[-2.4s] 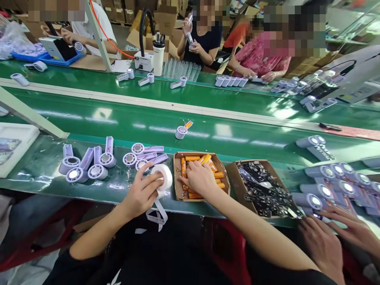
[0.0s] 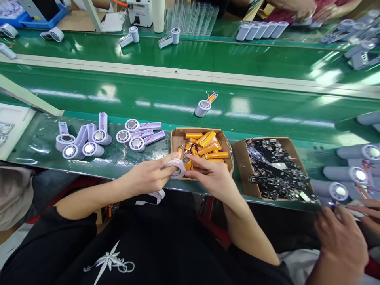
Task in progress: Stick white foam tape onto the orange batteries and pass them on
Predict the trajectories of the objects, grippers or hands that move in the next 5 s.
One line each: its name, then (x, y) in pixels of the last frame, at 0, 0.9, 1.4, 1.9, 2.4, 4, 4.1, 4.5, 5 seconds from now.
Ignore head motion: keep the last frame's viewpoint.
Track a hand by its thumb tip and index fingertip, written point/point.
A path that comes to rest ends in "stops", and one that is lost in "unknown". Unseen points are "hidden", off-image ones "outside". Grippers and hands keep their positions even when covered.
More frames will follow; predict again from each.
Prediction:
white foam tape roll: (175, 168) (180, 204) (149, 171) stops
orange battery: (189, 162) (227, 144) (218, 156) (248, 179) (196, 108) hidden hidden (203, 111) (224, 119)
lilac handheld fan housing: (145, 141) (145, 141) (148, 139) (164, 113) (167, 109) (189, 110) (187, 108) (200, 108) (202, 114)
left hand: (166, 172)/(175, 174) (177, 199)/(175, 198) (150, 148)/(148, 142) (156, 115)/(161, 121) (171, 115)/(169, 114) (195, 103)/(191, 100) (196, 100)/(192, 99) (197, 96)/(196, 98) (142, 177)/(149, 169)
right hand: (184, 172)/(183, 156) (234, 147)/(241, 136) (216, 155)/(234, 142) (240, 181)/(260, 166) (193, 112)/(199, 104) (189, 103)/(192, 103) (192, 96)/(196, 96) (204, 103)/(210, 106) (196, 168)/(194, 162)

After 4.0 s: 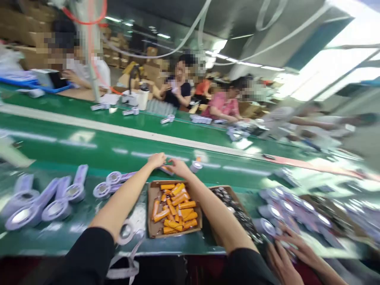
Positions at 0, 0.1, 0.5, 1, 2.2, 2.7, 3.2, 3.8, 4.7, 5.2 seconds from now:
white foam tape roll: (125, 232) (125, 232) (125, 232) (124, 230) (139, 226) (147, 232) (150, 239) (118, 226) stops
orange battery: hidden hidden (180, 172) (199, 184) stops
orange battery: hidden hidden hidden hidden (167, 205) (154, 223) (161, 220) (186, 211) (191, 202) (154, 167)
lilac handheld fan housing: (164, 167) (163, 166) (173, 168) (193, 179) stops
lilac handheld fan housing: (107, 189) (107, 189) (107, 189) (107, 189) (107, 189) (107, 189) (107, 189) (115, 191) (147, 167) (149, 166)
left hand: (168, 160)/(165, 157) (168, 158)/(165, 156) (169, 156)/(168, 157) (115, 241)/(125, 228) (131, 232)/(140, 232) (138, 234)/(142, 243) (149, 245)/(147, 250) (114, 196)/(116, 191) (149, 164)/(149, 163) (156, 160)/(153, 159)
right hand: (164, 161)/(166, 161) (166, 157)/(168, 156) (174, 162)/(178, 164) (172, 221)/(170, 215) (170, 204)/(171, 196) (154, 224)/(153, 218) (163, 219)/(163, 211) (190, 212)/(197, 200) (184, 195)/(189, 186) (153, 168)/(154, 162)

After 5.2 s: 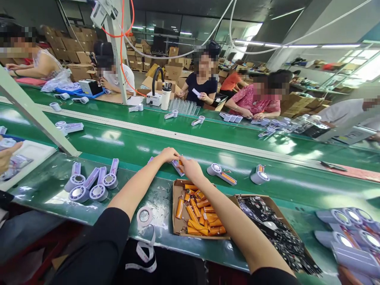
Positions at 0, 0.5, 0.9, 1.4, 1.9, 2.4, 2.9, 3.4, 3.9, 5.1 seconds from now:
white foam tape roll: (144, 215) (144, 215) (143, 216) (154, 208) (150, 208) (160, 215) (169, 230) (177, 223) (148, 216) (149, 218)
orange battery: (180, 164) (193, 166) (211, 170) stops
orange battery: hidden hidden hidden hidden hidden (196, 203) (194, 216) (199, 210) (207, 204) (194, 199)
lilac handheld fan housing: (174, 163) (179, 163) (204, 166) stops
lilac handheld fan housing: (150, 161) (150, 161) (150, 161) (150, 161) (150, 161) (150, 161) (150, 161) (150, 161) (150, 161) (167, 161)
left hand: (180, 159)/(177, 157) (184, 156)/(181, 157) (139, 236)/(143, 220) (153, 218)/(157, 214) (143, 212)/(155, 213) (152, 219)/(165, 222) (162, 232)/(168, 236) (175, 232)/(183, 231) (152, 207)/(150, 203) (167, 162)/(168, 163)
right hand: (177, 166)/(178, 160) (178, 169)/(179, 164) (200, 241)/(193, 238) (162, 229)/(165, 237) (174, 213)/(175, 214) (187, 205)/(184, 195) (187, 230)/(180, 213) (190, 212)/(190, 198) (213, 199)/(219, 193) (204, 202)/(209, 195)

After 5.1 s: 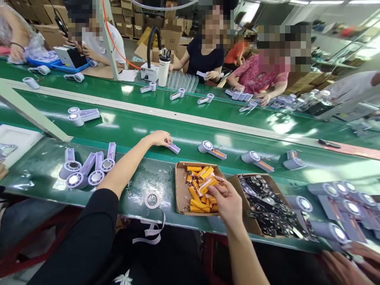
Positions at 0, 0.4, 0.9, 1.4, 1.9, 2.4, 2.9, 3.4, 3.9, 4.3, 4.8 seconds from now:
white foam tape roll: (153, 199) (153, 199) (153, 199) (153, 199) (153, 199) (154, 196) (149, 190) (160, 194) (169, 196) (174, 201) (176, 196)
orange battery: (208, 186) (175, 140) (184, 136) (184, 143) (232, 159) stops
orange battery: hidden hidden hidden hidden hidden hidden hidden (197, 175) (202, 195) (204, 199) (204, 192)
lilac handheld fan housing: (169, 144) (171, 142) (176, 142) (180, 142) (225, 155) stops
left hand: (167, 145)/(168, 146) (174, 137)/(175, 137) (177, 137)/(177, 138) (181, 136)/(181, 138) (178, 161)/(181, 148) (149, 200)/(154, 197) (144, 195)/(151, 194) (153, 200)/(162, 199) (160, 202)/(171, 202) (165, 205)/(174, 208) (178, 203)/(180, 199)
right hand: (209, 183)/(213, 176) (179, 142)/(176, 138) (186, 141)/(184, 136) (184, 148)/(180, 145) (196, 154)/(192, 156) (185, 182)/(184, 178) (174, 218)/(178, 221) (198, 166)/(195, 165) (194, 200)/(187, 181) (191, 199)/(183, 185) (195, 184)/(192, 175)

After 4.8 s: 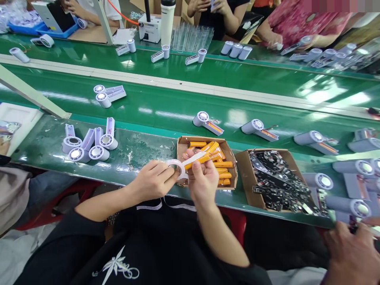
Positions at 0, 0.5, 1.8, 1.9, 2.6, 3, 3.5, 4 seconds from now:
white foam tape roll: (175, 169) (149, 160) (149, 160) (149, 160) (149, 160) (151, 159) (155, 165) (163, 163)
orange battery: (197, 160) (221, 160) (183, 113) (182, 114) (199, 122) (212, 129) stops
lilac handheld fan housing: (109, 136) (109, 136) (173, 119) (173, 119) (179, 119) (204, 125) stops
left hand: (176, 176)/(179, 173) (140, 157)/(137, 146) (177, 114)/(176, 115) (177, 114)/(176, 116) (183, 111)/(185, 114) (157, 159)/(159, 153) (153, 173)/(156, 171) (158, 170)/(163, 170)
right hand: (194, 157)/(193, 149) (220, 159)/(229, 149) (180, 120)/(181, 113) (179, 121)/(180, 115) (180, 129)/(180, 123) (202, 134)/(197, 130) (157, 198)/(171, 211) (188, 151)/(187, 152)

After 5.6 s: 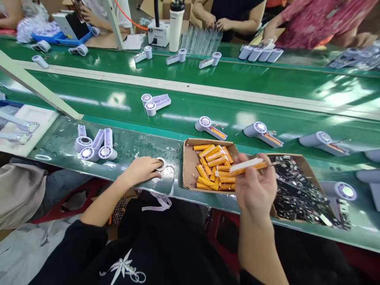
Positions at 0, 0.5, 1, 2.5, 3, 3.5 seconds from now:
white foam tape roll: (160, 164) (159, 162) (159, 162) (153, 166) (162, 155) (162, 167)
orange battery: (249, 166) (239, 177) (220, 157) (197, 115) stops
lilac handheld fan housing: (156, 105) (157, 106) (169, 124) (188, 114) stops
left hand: (166, 176)/(165, 170) (160, 112)/(160, 110) (169, 129)/(171, 128) (146, 172)/(155, 169) (159, 162)/(164, 162) (156, 170)/(165, 171)
right hand: (255, 164)/(263, 156) (234, 175)/(243, 167) (215, 160)/(224, 147) (195, 175)/(189, 170) (176, 178)/(174, 175) (186, 193)/(189, 196)

